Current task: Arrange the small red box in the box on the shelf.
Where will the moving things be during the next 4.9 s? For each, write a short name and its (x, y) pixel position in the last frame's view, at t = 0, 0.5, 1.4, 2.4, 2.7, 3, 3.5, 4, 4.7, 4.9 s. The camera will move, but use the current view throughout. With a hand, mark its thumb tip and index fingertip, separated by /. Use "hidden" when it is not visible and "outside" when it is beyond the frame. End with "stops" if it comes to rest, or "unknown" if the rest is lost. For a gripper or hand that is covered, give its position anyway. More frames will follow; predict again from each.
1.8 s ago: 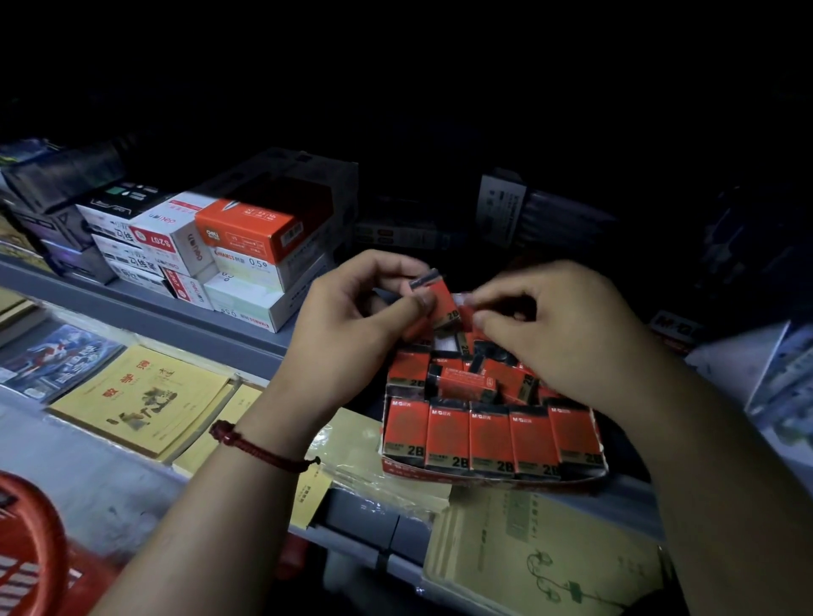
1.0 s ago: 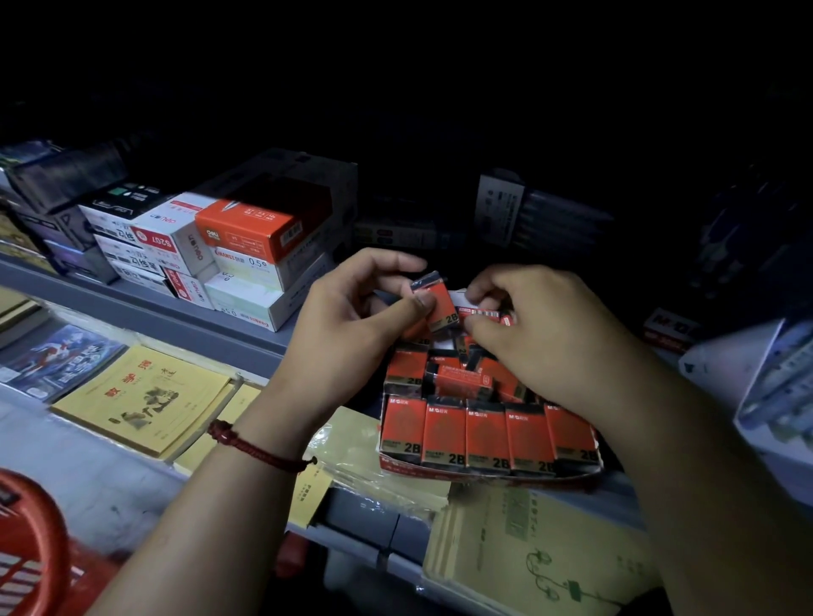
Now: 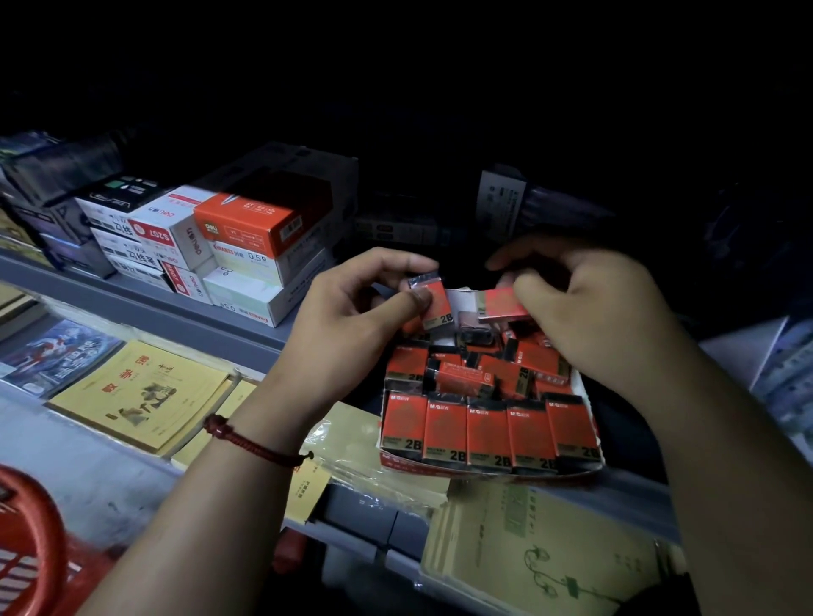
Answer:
small red 2B eraser box: (431, 302) (432, 302) (426, 303) (412, 313) (412, 313) (411, 314) (420, 322) stops
small red 2B eraser box: (502, 304) (508, 330) hidden hidden hidden hidden hidden hidden hidden hidden
small red 2B eraser box: (479, 337) (479, 337) hidden (442, 317) (449, 318) (444, 317) (451, 325) (447, 331) stops
left hand: (421, 293)/(434, 271) (422, 294)/(435, 270) (416, 291)/(432, 272) (463, 321)/(444, 295) (446, 309)/(437, 299) (436, 320)/(434, 316) (416, 308)/(432, 313) (416, 309)/(431, 313) (414, 303)/(427, 300) (417, 298)/(428, 301)
right hand: (517, 270)/(488, 272) (505, 289)/(462, 298) (477, 315)/(497, 328) (450, 325)/(441, 304) (440, 326)/(431, 279) (441, 329)/(446, 308) (448, 321)/(459, 309) (458, 317)/(465, 325) (506, 292)/(469, 297) (514, 314)/(474, 307)

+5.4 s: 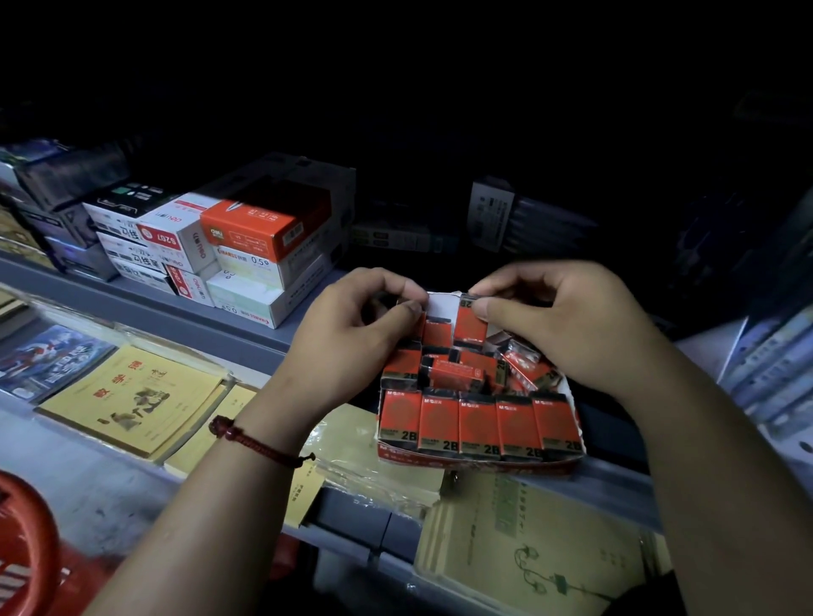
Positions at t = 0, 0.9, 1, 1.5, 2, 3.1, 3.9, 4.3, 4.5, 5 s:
small red 2B eraser box: (471, 321) (435, 286) (437, 285) (447, 316) (434, 328) (441, 330) stops
small red 2B eraser box: hidden hidden hidden hidden hidden (463, 279) (430, 303) (421, 310) stops
small red 2B eraser box: hidden hidden hidden hidden hidden (495, 326) (478, 332) (471, 336) (471, 337) (464, 309)
left hand: (414, 299)/(426, 299) (423, 296)/(426, 282) (418, 297)/(421, 272) (403, 290)/(417, 278) (406, 310)/(420, 284) (424, 275)/(440, 282) (427, 288)/(436, 281) (406, 289)/(422, 268) (394, 279)/(411, 268) (438, 306)/(445, 288)
right hand: (475, 300)/(471, 300) (445, 294)/(453, 298) (449, 289)/(469, 307) (449, 302)/(450, 298) (448, 310)/(438, 308) (485, 271)/(483, 260) (489, 317)/(498, 326) (469, 325)/(477, 328) (463, 328)/(473, 335) (456, 296)/(446, 297)

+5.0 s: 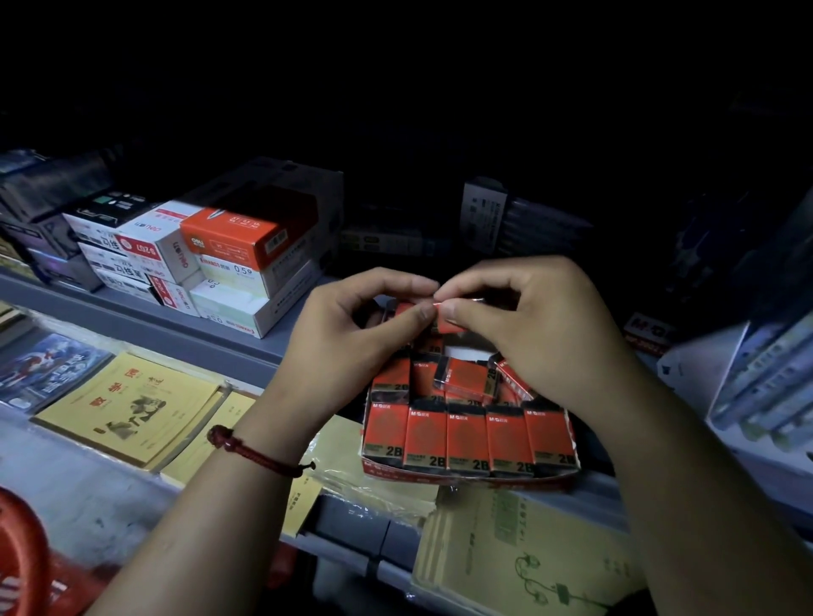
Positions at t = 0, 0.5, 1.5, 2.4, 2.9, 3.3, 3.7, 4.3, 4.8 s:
small red 2B eraser box: (451, 318) (455, 303) (458, 343) stops
small red 2B eraser box: (516, 349) (516, 349) (516, 349) (527, 359) (533, 377) (536, 379) (543, 343) (491, 336) (486, 345)
left hand: (427, 313)/(434, 294) (426, 305)/(431, 305) (406, 306)/(424, 300) (429, 304)/(472, 297) (415, 305)/(451, 297) (415, 303)/(444, 305) (420, 304)/(448, 298) stops
right hand: (444, 303)/(434, 304) (469, 278)/(473, 281) (509, 271)/(489, 295) (513, 342)/(502, 341) (515, 377)/(496, 351) (521, 395)/(504, 361) (532, 329)/(534, 312) (493, 309)/(488, 312) (523, 299)/(497, 306)

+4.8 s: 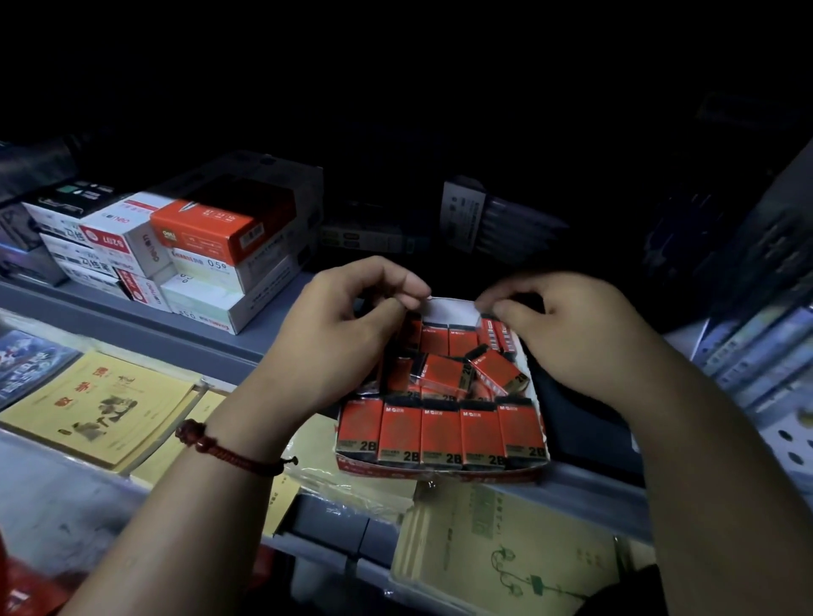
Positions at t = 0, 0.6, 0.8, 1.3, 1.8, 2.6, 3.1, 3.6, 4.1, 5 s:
small red 2B eraser box: (504, 335) (504, 335) (502, 335) (494, 327) (493, 324) (504, 306) (510, 280) hidden hidden hidden
small red 2B eraser box: (488, 334) (494, 336) hidden hidden hidden hidden (480, 303) (462, 331) (459, 326) (469, 310)
left hand: (401, 297)/(427, 296) (470, 333)/(500, 316) (467, 333)/(509, 319) (462, 335)/(500, 323) (462, 338)/(505, 326) (474, 337)/(522, 329) (469, 320)/(490, 319) (399, 273)/(409, 261) (440, 331)/(459, 263) (474, 334)/(468, 296)
right hand: (498, 296)/(473, 303) (509, 323)/(489, 329) (499, 329)/(503, 336) (483, 334)/(501, 359) (489, 341)/(500, 352) (522, 293)/(529, 335) (530, 280)/(538, 330) (493, 307)/(470, 305) (463, 326)/(458, 322) (479, 287)/(485, 299)

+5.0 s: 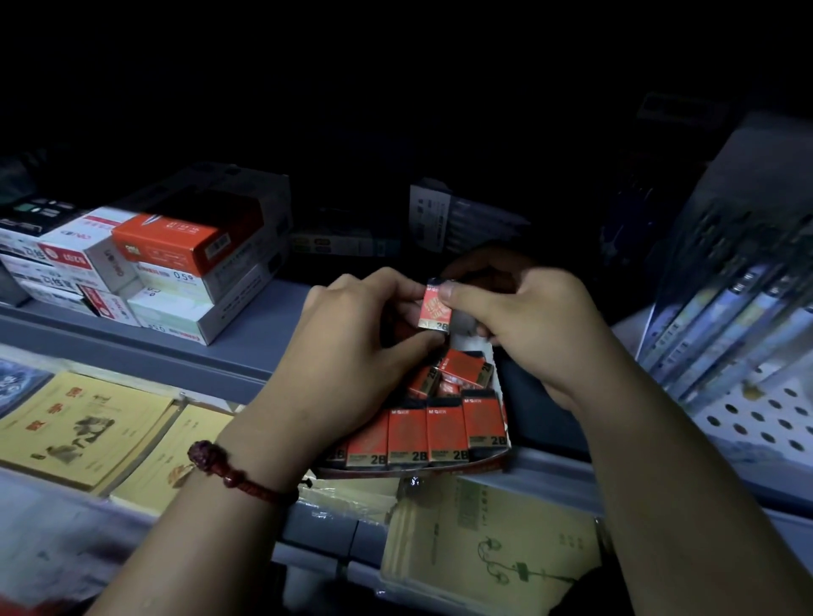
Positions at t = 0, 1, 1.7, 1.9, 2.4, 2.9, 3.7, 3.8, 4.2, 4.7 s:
small red 2B eraser box: (436, 307) (436, 340) hidden hidden hidden hidden hidden hidden hidden hidden
small red 2B eraser box: (405, 325) (405, 325) (402, 326) (409, 325) (426, 293) (460, 323) (463, 334) (464, 334) hidden hidden
left hand: (441, 330)/(434, 294) (366, 303)/(387, 267) (323, 300)/(363, 279) (377, 291)/(390, 283) (418, 327)/(427, 289) (406, 307)/(422, 306) (370, 306)/(391, 294) (369, 313)/(377, 289) (383, 339)/(357, 300) (386, 333)/(367, 321)
right hand: (444, 285)/(450, 296) (472, 322)/(466, 336) (403, 322)/(402, 321) (419, 309)/(425, 305) (433, 269)/(443, 280) (466, 297)/(459, 301) (457, 321)/(464, 326) (460, 321)/(461, 325) (422, 299)/(409, 300) (417, 288)/(408, 297)

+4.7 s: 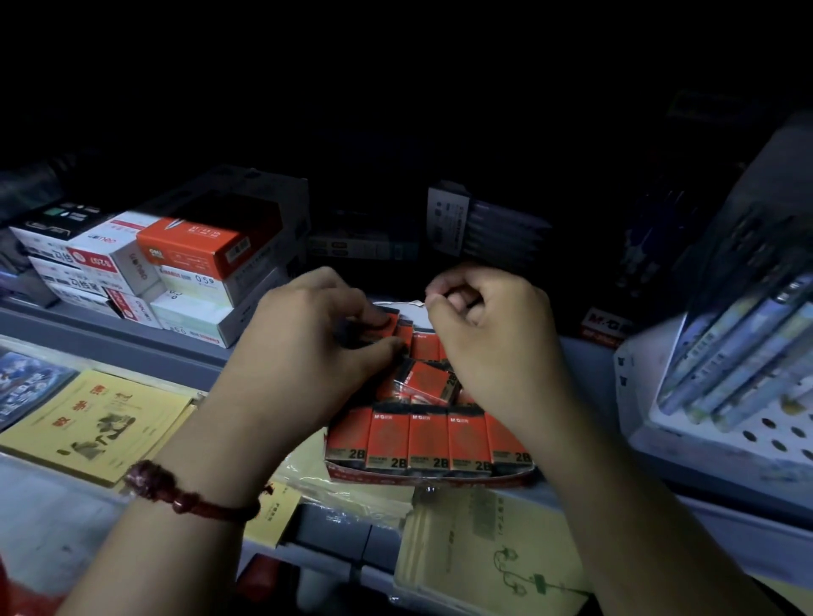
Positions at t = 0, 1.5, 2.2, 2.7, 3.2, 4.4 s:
small red 2B eraser box: (431, 382) (431, 382) (431, 382) (431, 382) (423, 343) (426, 330)
small red 2B eraser box: (380, 325) (457, 320) (453, 343) hidden hidden hidden
left hand: (405, 339)/(385, 326) (401, 322)/(415, 308) (395, 322)/(416, 313) (388, 306)/(398, 290) (378, 298)/(389, 284) (356, 319)/(383, 278)
right hand: (436, 294)/(427, 302) (466, 302)/(457, 296) (457, 327)/(439, 324) (417, 342)/(413, 353) (413, 348)/(426, 329) (430, 309)/(424, 304)

